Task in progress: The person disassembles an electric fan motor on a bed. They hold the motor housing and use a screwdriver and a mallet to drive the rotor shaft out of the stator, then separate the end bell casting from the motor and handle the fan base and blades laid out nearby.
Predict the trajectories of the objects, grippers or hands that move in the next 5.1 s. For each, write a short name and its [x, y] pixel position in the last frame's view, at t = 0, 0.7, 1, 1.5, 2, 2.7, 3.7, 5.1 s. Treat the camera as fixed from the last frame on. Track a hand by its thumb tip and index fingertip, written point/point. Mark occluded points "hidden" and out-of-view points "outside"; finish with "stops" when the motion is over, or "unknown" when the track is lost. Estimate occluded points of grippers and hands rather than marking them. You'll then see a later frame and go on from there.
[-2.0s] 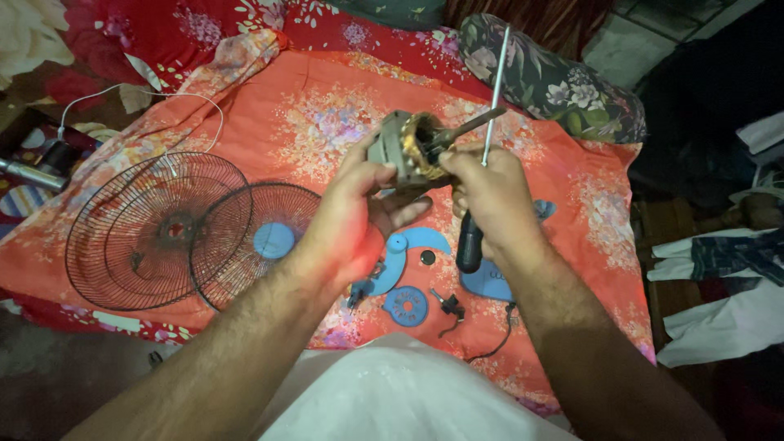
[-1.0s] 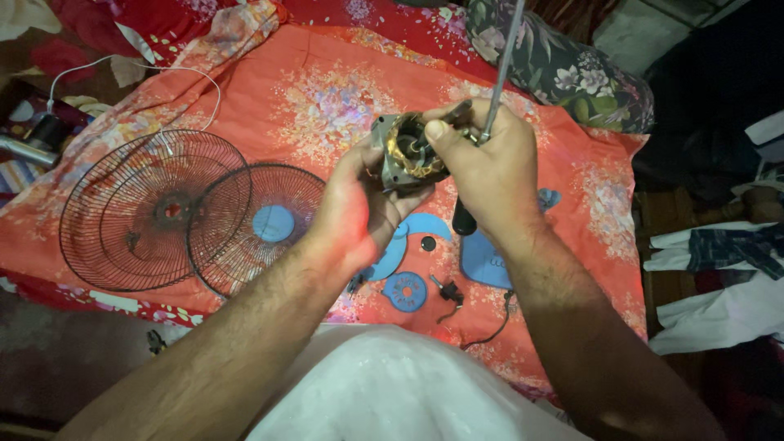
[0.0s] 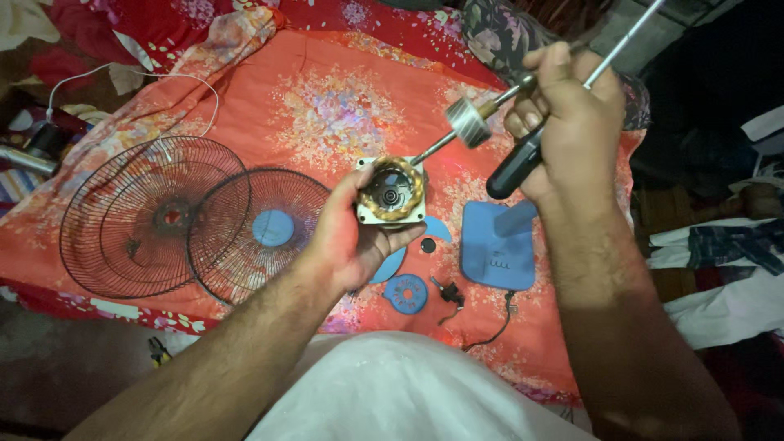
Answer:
grey motor stator housing with copper windings: [391, 192] [388, 180] [386, 150] [378, 154] [371, 187] [383, 195] [337, 142] [318, 129]
metal rotor with shaft: [468, 123] [499, 116] [497, 124] [495, 128] [475, 171] [428, 164] [400, 141] [379, 125]
long screwdriver with black handle: [564, 108] [551, 152] [546, 162] [547, 159] [528, 148] [459, 139] [500, 185] [464, 190]
left hand: [362, 167]/[397, 166] [352, 136]/[405, 151] [333, 111]/[389, 120] [332, 113]/[388, 124] [323, 125]/[400, 154] [354, 122]/[435, 158] [280, 100]/[378, 102] [259, 105]/[335, 86]
right hand: [560, 46]/[541, 69] [566, 96]/[547, 105] [567, 100]/[546, 111] [564, 96]/[544, 110] [509, 96]/[496, 116] [421, 108]/[414, 129] [491, 155]/[480, 145] [461, 159]/[449, 176]

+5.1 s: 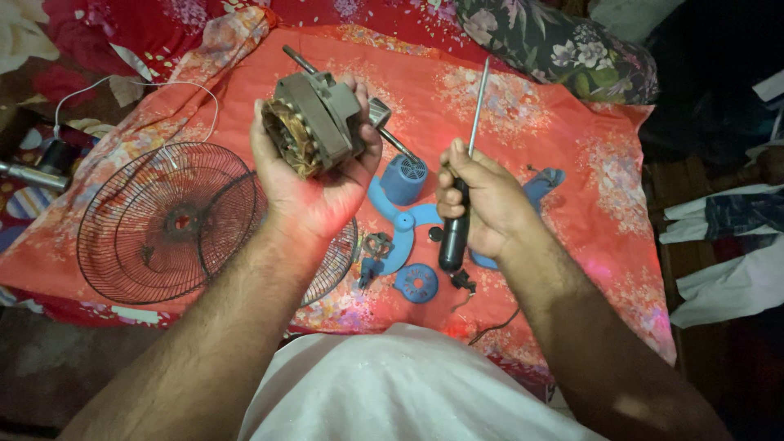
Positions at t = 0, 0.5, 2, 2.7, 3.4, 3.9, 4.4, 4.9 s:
grey motor stator housing with copper windings: [314, 123] [300, 108] [248, 80] [238, 68] [258, 88] [250, 88] [254, 90] [285, 104]
metal rotor with shaft: [374, 114] [384, 88] [365, 45] [359, 36] [370, 64] [366, 62] [369, 61] [388, 80]
long screwdriver with black handle: [466, 174] [477, 173] [513, 165] [510, 157] [505, 150] [482, 169] [494, 161] [484, 150]
small yellowish shaft sleeve: hidden hidden [476, 128] [469, 120] [456, 121] [446, 145] [452, 139] [433, 127]
left hand: [253, 103]/[327, 78] [235, 81]/[336, 44] [158, 55]/[276, 9] [157, 51]/[265, 8] [178, 64]/[309, 12] [179, 64]/[309, 14] [184, 62]/[308, 11] [205, 75]/[324, 47]
right hand: [460, 143]/[449, 161] [466, 157]/[457, 155] [494, 137]/[486, 129] [482, 138]/[480, 120] [459, 131]/[475, 114] [463, 144]/[450, 137] [458, 148]/[453, 124] [436, 133]/[440, 121]

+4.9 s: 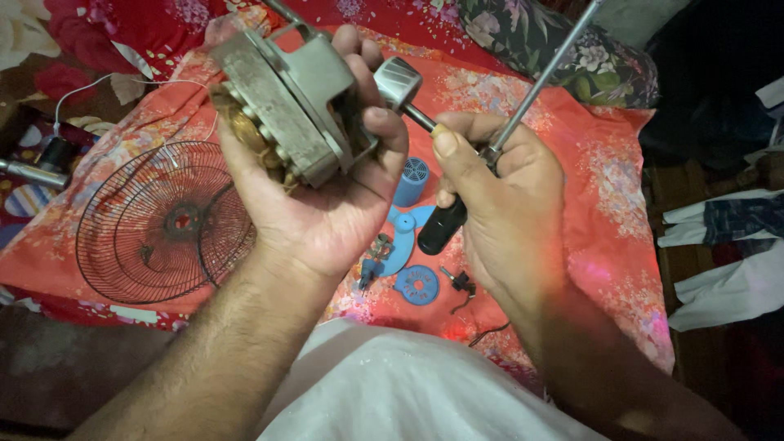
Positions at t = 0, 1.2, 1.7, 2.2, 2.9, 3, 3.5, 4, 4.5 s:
grey motor stator housing with copper windings: [292, 107] [259, 91] [250, 88] [257, 98] [267, 101] [266, 101] [270, 106] [279, 115] [313, 141]
metal rotor with shaft: [396, 83] [366, 69] [359, 65] [364, 72] [370, 76] [369, 77] [370, 80] [374, 91] [395, 118]
long screwdriver with black handle: [490, 154] [484, 170] [479, 174] [474, 175] [463, 178] [470, 178] [485, 170] [478, 176] [472, 180]
small yellowish shaft sleeve: [440, 131] [440, 135] [439, 167] [424, 147] [431, 157] [427, 156] [446, 148] [436, 148] [427, 147]
left hand: [211, 76]/[332, 49] [185, 69]/[308, 14] [180, 75]/[300, 21] [188, 75]/[303, 26] [197, 78]/[308, 29] [194, 78]/[306, 29] [203, 83]/[308, 35] [215, 92]/[318, 44] [249, 117]/[334, 78]
right hand: [443, 138]/[446, 125] [438, 144]/[440, 148] [454, 159]/[438, 174] [440, 154]/[422, 155] [448, 154]/[428, 160] [443, 156]/[425, 152] [451, 157]/[446, 133] [446, 149]/[440, 159] [428, 154]/[426, 173]

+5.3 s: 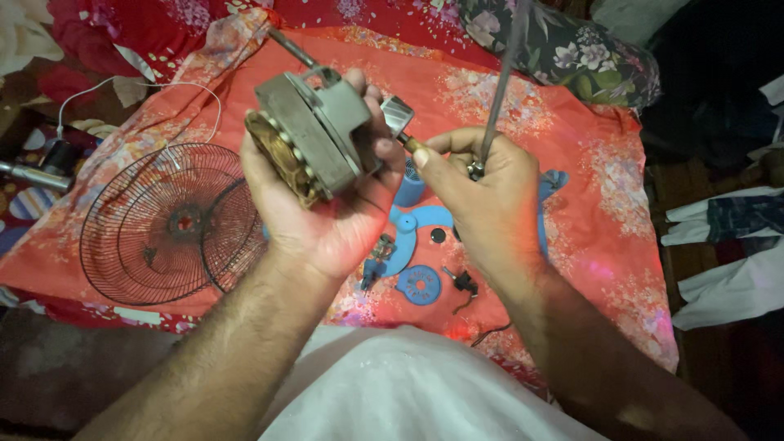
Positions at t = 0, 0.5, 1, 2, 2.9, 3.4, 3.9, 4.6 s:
grey motor stator housing with copper windings: [315, 135] [329, 151] [364, 148] [378, 154] [388, 162] [395, 166] [397, 172] [395, 176]
metal rotor with shaft: [394, 116] [405, 133] [411, 171] [474, 128] [474, 111] [450, 101] [420, 124] [408, 139]
long screwdriver with black handle: [475, 169] [466, 171] [441, 178] [496, 154] [499, 142] [483, 154] [464, 157] [453, 165]
small yellowish shaft sleeve: [413, 146] [411, 155] [430, 152] [469, 146] [464, 129] [435, 126] hidden hidden
left hand: [254, 112]/[325, 75] [270, 129]/[345, 96] [302, 121]/[378, 117] [324, 114]/[376, 121] [341, 125]/[386, 133] [352, 125]/[400, 136] [359, 121]/[408, 132] [358, 125]/[406, 137]
right hand: [423, 154]/[431, 154] [421, 155]/[421, 162] [427, 156]/[420, 181] [507, 122]/[467, 135] [511, 102]/[468, 118] [463, 113]/[451, 100] [415, 146]/[420, 109] [410, 161]/[411, 123]

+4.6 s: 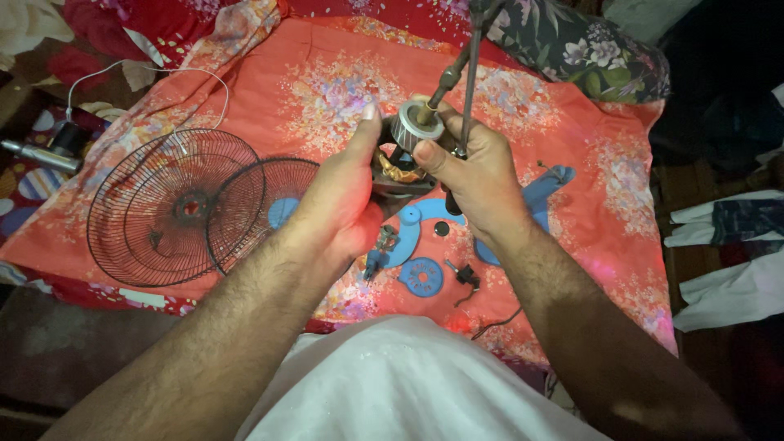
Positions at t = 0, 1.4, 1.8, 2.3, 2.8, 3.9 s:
grey motor stator housing with copper windings: [402, 163] [400, 167] [402, 150] [405, 147] [401, 145] [399, 153]
metal rotor with shaft: [416, 126] [403, 151] [415, 134] [416, 137] [408, 137] [409, 141]
long screwdriver with black handle: [461, 153] [474, 140] [490, 123] [486, 127] [475, 131] [476, 154]
left hand: [366, 111]/[414, 124] [370, 123]/[411, 141] [370, 135]/[394, 135] [380, 135]/[401, 136] [374, 125]/[400, 126] [381, 136]/[405, 140]
right hand: [417, 148]/[419, 111] [423, 132]/[422, 120] [441, 105]/[449, 99] [429, 113]/[449, 119] [419, 127]/[435, 123] [435, 138]/[435, 119]

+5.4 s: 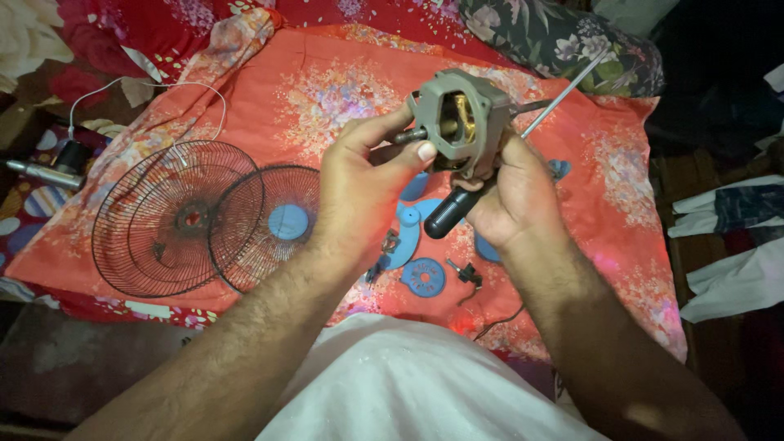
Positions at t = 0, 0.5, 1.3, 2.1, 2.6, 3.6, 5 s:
grey motor stator housing with copper windings: [462, 123] [439, 121] [392, 153] [400, 157] [394, 167] [346, 251] [339, 281]
metal rotor with shaft: [463, 125] [472, 106] [394, 143] [405, 150] [395, 160] [345, 248] [338, 278]
long screwdriver with black handle: [496, 163] [515, 144] [491, 153] [469, 158] [497, 175] [445, 292] [394, 262]
left hand: [429, 148]/[417, 106] [392, 129]/[425, 116] [366, 132]/[393, 126] [363, 124]/[408, 129] [358, 134]/[398, 139] [326, 232]/[350, 234] [325, 264]/[341, 267]
right hand: [494, 121]/[474, 115] [483, 94]/[485, 101] [470, 128]/[455, 128] [423, 151]/[426, 142] [487, 164]/[473, 154] [435, 283]/[428, 274] [377, 268]/[383, 252]

